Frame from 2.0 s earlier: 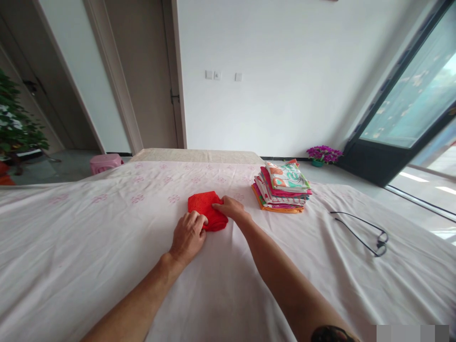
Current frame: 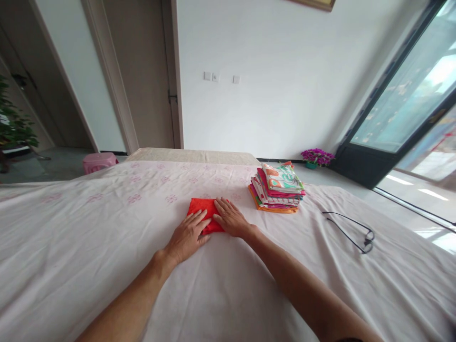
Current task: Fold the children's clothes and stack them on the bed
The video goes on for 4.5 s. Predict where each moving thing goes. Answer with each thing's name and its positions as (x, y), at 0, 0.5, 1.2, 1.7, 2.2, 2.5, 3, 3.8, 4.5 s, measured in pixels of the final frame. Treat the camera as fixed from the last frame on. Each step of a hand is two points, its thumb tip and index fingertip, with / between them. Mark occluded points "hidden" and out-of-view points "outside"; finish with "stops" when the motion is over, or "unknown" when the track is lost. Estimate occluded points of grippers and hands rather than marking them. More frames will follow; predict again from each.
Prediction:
red child's garment: (206, 213) (208, 212) (218, 201) (227, 217) (270, 151) (286, 172) (283, 172) (281, 171) (279, 170)
left hand: (208, 235)/(212, 219) (191, 214)/(193, 205) (173, 207)/(173, 200) (176, 209)/(175, 201) (179, 210)/(177, 203) (182, 208)/(178, 203) (181, 208)/(178, 203) (182, 209)/(182, 207) (183, 209)/(182, 207)
right hand: (216, 218)/(214, 204) (214, 230)/(204, 212) (226, 198)/(225, 198) (234, 215)/(232, 212) (283, 152)/(281, 151) (292, 167)/(288, 165) (296, 166)/(297, 163) unknown

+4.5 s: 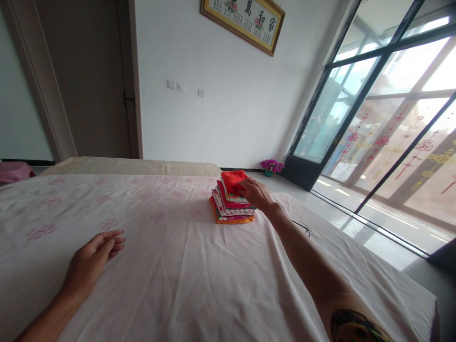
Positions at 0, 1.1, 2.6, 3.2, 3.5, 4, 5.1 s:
left hand: (118, 238)/(120, 234) (118, 238)/(121, 234) (125, 250)/(134, 239) (1, 313)/(4, 284) outside outside outside

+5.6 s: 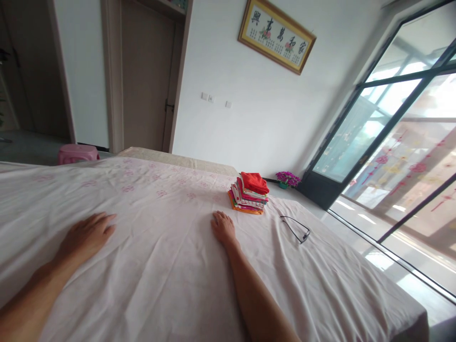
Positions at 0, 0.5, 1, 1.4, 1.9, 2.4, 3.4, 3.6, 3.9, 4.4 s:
red child's garment: (254, 182) (254, 182) (254, 182) (254, 182) (253, 180) (251, 178) (193, 201) (192, 201) (193, 199) (187, 195)
right hand: (215, 221)/(213, 215) (214, 221)/(213, 215) (213, 221)/(212, 215) (237, 191)/(241, 179) (244, 192)/(250, 178) (246, 187)/(251, 179) (209, 186)/(208, 187) (206, 194)/(206, 196) (206, 194)/(203, 190) (191, 197)/(191, 189)

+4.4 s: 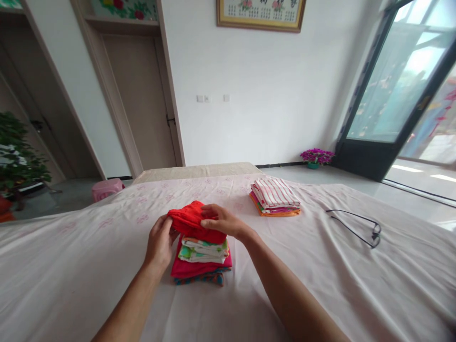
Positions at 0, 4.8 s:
red child's garment: (195, 221) (36, 268)
white garment with lime-green trim: (202, 255) (190, 242)
left hand: (175, 216)/(176, 215) (141, 225)/(139, 221)
right hand: (201, 224)/(201, 210) (202, 240)/(202, 242)

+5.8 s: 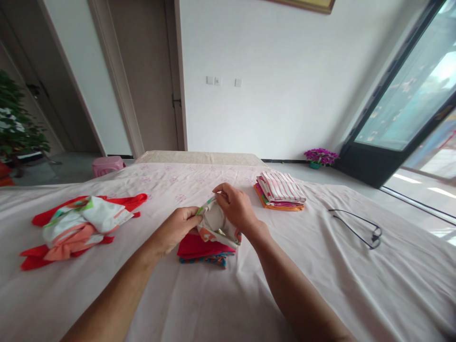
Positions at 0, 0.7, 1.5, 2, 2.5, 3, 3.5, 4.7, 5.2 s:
white garment with lime-green trim: (216, 221) (198, 212) (119, 212) (85, 211) stops
magenta child's shirt: (200, 247) (200, 247) (200, 247) (202, 232) (214, 225) (192, 227) (194, 232) (191, 230) (189, 233)
left hand: (208, 215)/(209, 220) (168, 195)/(169, 191) unknown
right hand: (220, 196)/(215, 194) (232, 180)/(230, 185) (226, 189)/(225, 186) (211, 232)/(212, 236) (211, 194)/(214, 201) (224, 209)/(216, 201) (222, 198)/(218, 200) (224, 193)/(223, 199) (208, 210)/(206, 205)

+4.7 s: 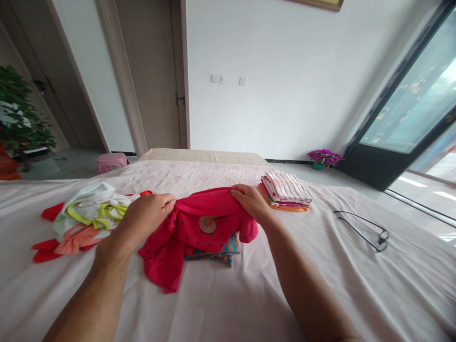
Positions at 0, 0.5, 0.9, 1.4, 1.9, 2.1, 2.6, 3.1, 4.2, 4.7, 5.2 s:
magenta child's shirt: (199, 228) (199, 231) (196, 233) (196, 233) (197, 233) (211, 234) (102, 175) (121, 190) stops
teal and orange striped shirt: (214, 253) (214, 253) (214, 253) (214, 253) (214, 253) (214, 253) (214, 253) (210, 233) (190, 229) (188, 238) (189, 249)
right hand: (231, 192)/(230, 198) (216, 208)/(213, 204) (215, 213)/(210, 213) (214, 213)/(204, 196) (223, 199)/(214, 193) (227, 187)/(222, 187) (222, 203)/(218, 199) (214, 230)/(210, 233) (240, 199)/(233, 196) (250, 192)/(246, 191) (251, 183)/(249, 177)

